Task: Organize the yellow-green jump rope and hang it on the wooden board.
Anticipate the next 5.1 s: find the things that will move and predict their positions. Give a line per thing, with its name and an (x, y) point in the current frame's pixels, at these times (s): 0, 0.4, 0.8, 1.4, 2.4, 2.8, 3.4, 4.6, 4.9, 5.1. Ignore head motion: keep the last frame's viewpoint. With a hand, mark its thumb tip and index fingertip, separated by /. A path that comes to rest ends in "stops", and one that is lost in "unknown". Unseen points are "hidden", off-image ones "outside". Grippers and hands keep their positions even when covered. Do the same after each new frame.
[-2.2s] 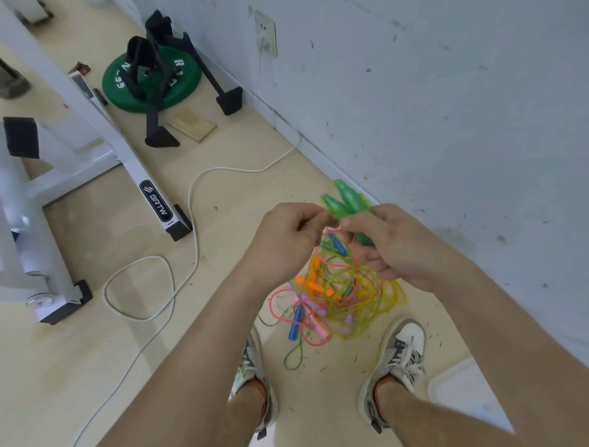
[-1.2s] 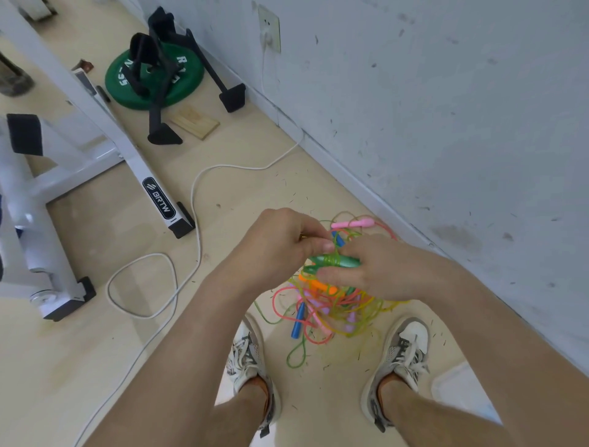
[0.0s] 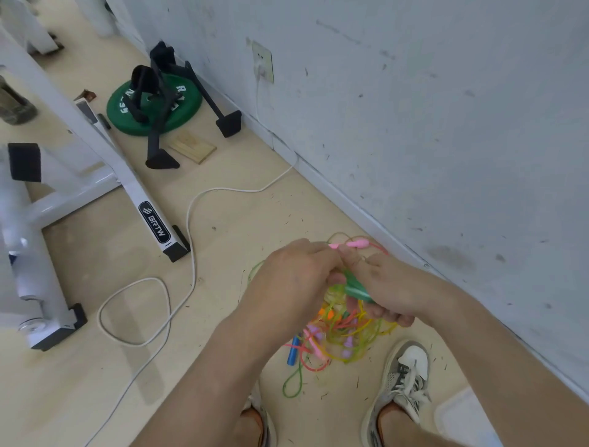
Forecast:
yellow-green jump rope with green handles: (350, 288) (336, 303) (330, 309) (346, 244) (318, 296) (311, 291) (354, 229) (335, 260) (363, 227) (362, 238)
left hand: (341, 270)/(335, 275) (343, 278)/(350, 273) (350, 283)/(341, 295) (341, 263)/(333, 281) (330, 280)/(326, 274) (317, 265)/(312, 272) (335, 251)/(338, 263) (311, 269)/(321, 278) (344, 254)/(345, 265) (346, 277)/(346, 278)
right hand: (336, 242)/(352, 306) (329, 252)/(342, 331) (328, 353)/(342, 341) (347, 267)/(355, 267) (334, 285)/(330, 288) (309, 288)/(314, 285) (343, 264)/(366, 270) (337, 297)/(347, 288) (350, 268)/(369, 264) (357, 268)/(371, 271)

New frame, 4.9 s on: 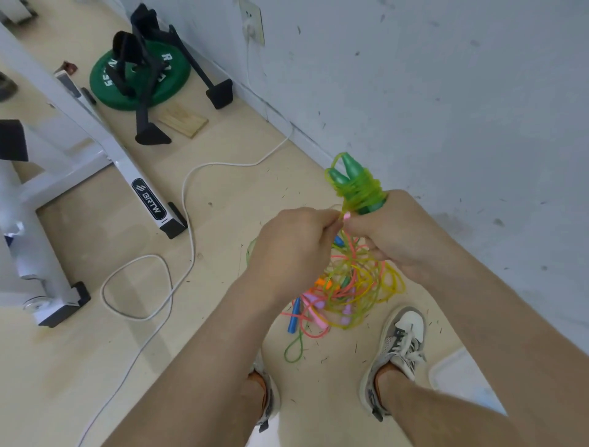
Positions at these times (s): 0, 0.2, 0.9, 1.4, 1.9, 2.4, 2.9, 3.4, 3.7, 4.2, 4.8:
yellow-green jump rope with green handles: (359, 189) (358, 202) (324, 275) (305, 274) (338, 202) (344, 241) (305, 280) (314, 221) (327, 211) (325, 252) (333, 252)
left hand: (340, 218)/(341, 229) (342, 241)/(342, 242) (324, 271)/(324, 263) (322, 242)/(314, 246) (320, 222)/(332, 251) (342, 246)/(334, 250) (311, 260)/(304, 258) (292, 237)/(296, 246) (313, 231)/(310, 241) (313, 250)/(315, 245) (306, 231)/(312, 231)
right hand: (346, 232)/(365, 226) (354, 234)/(367, 235) (330, 287)/(339, 285) (325, 301)/(329, 300) (338, 246)/(334, 215) (343, 261)/(346, 236) (303, 325)/(311, 276) (308, 215)/(321, 216) (323, 196)/(326, 200) (313, 252)/(304, 238) (313, 259)/(306, 248)

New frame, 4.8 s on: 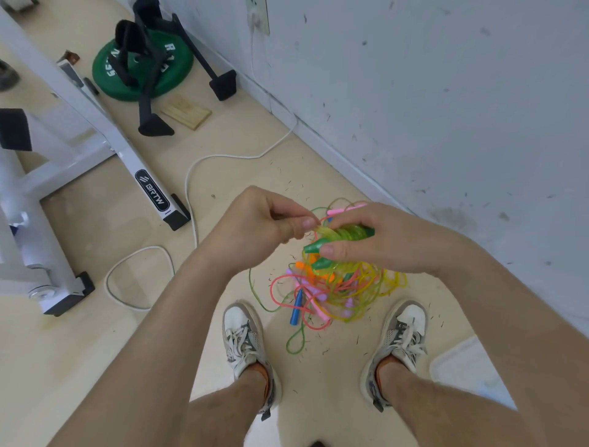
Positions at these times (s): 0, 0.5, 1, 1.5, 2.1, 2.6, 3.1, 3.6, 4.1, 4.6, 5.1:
yellow-green jump rope with green handles: (339, 241) (339, 248) (344, 224) (331, 230) (318, 227) (321, 228) (317, 229) (318, 227) (333, 216) (335, 212) (350, 208)
left hand: (312, 221)/(318, 221) (331, 201)/(335, 200) (329, 186)/(318, 186) (308, 201)/(321, 187) (309, 200)/(302, 197) (280, 198)/(293, 200) (287, 197)/(296, 204) (289, 197)/(301, 203) (297, 199)/(316, 194) (314, 211)/(309, 219) (353, 248)/(308, 239)
right hand: (320, 247)/(312, 238) (323, 236)/(315, 245) (341, 203)/(323, 218) (321, 204)/(310, 221) (315, 196)/(292, 218) (317, 197)/(298, 227) (310, 200)/(296, 228) (313, 198)/(298, 227) (325, 185)/(314, 212) (317, 203)/(329, 194) (341, 175)/(347, 176)

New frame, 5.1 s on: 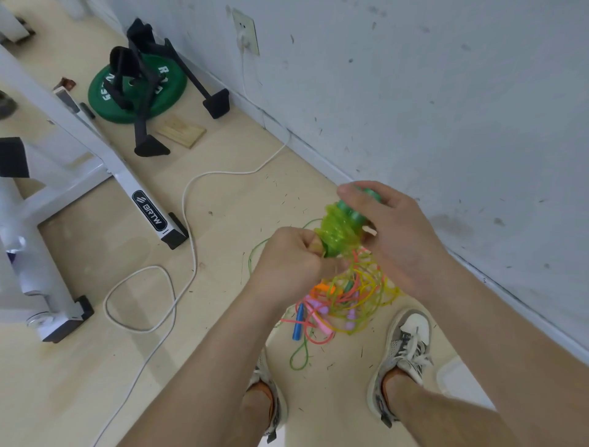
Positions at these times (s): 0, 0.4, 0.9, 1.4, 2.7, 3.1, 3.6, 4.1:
yellow-green jump rope with green handles: (343, 226) (389, 237) (367, 235) (365, 231) (342, 245) (354, 224) (436, 152) hidden
left hand: (348, 264)/(303, 259) (400, 286)/(356, 282) (360, 258)/(334, 267) (363, 230)/(358, 268) (311, 199)/(316, 213) (319, 193)/(323, 213) outside/(400, 55) unknown
right hand: (332, 194)/(338, 193) (353, 219)/(363, 196) (333, 217)/(337, 198) (328, 201)/(338, 206) (328, 227)/(322, 236) (318, 240)/(331, 235) (343, 147)/(392, 129) unknown

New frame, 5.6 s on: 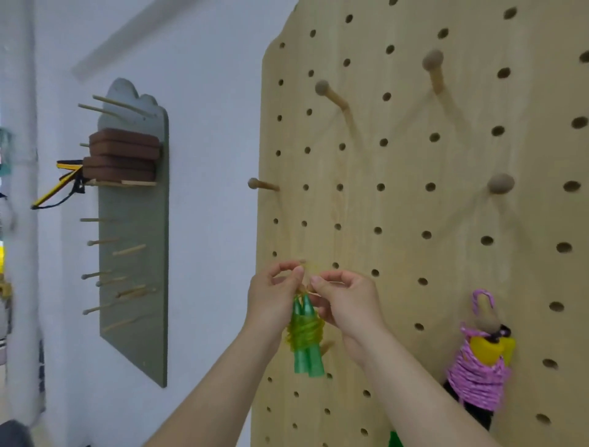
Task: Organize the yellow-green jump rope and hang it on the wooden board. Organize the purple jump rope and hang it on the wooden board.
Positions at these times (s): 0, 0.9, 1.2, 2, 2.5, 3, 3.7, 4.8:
yellow-green jump rope with green handles: (306, 330) (294, 302) (293, 301) (284, 313) hidden hidden hidden hidden
left hand: (303, 267)/(306, 265) (278, 263)/(277, 256) (278, 264)/(275, 257) outside outside outside outside outside
right hand: (312, 279)/(314, 278) (293, 268)/(294, 268) (296, 266)/(296, 269) outside outside outside outside outside

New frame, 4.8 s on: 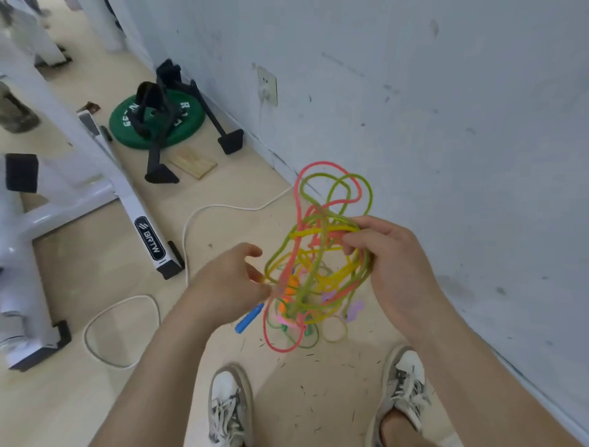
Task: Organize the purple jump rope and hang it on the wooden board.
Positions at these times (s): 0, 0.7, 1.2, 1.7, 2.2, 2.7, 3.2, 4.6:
tangled bunch of colorful jump ropes: (315, 267) (291, 298) (298, 323) (300, 362) stops
jump rope with purple handles and green cord: (322, 272) (331, 267) (315, 284) (310, 263) (311, 283) (302, 283) (324, 313) (318, 289)
left hand: (275, 285)/(268, 256) (252, 226)/(265, 218) (258, 221)/(287, 209) (249, 187)/(213, 159) (306, 215)/(316, 248) (309, 237)/(305, 230) (317, 336)/(310, 330) (348, 297)/(348, 294)
right hand: (338, 241)/(339, 241) (385, 255)/(389, 238) (344, 288)/(335, 238) (302, 263)/(316, 304) (312, 249)/(289, 263) (327, 234)/(324, 279) (403, 214)/(396, 224) (363, 195)/(349, 206)

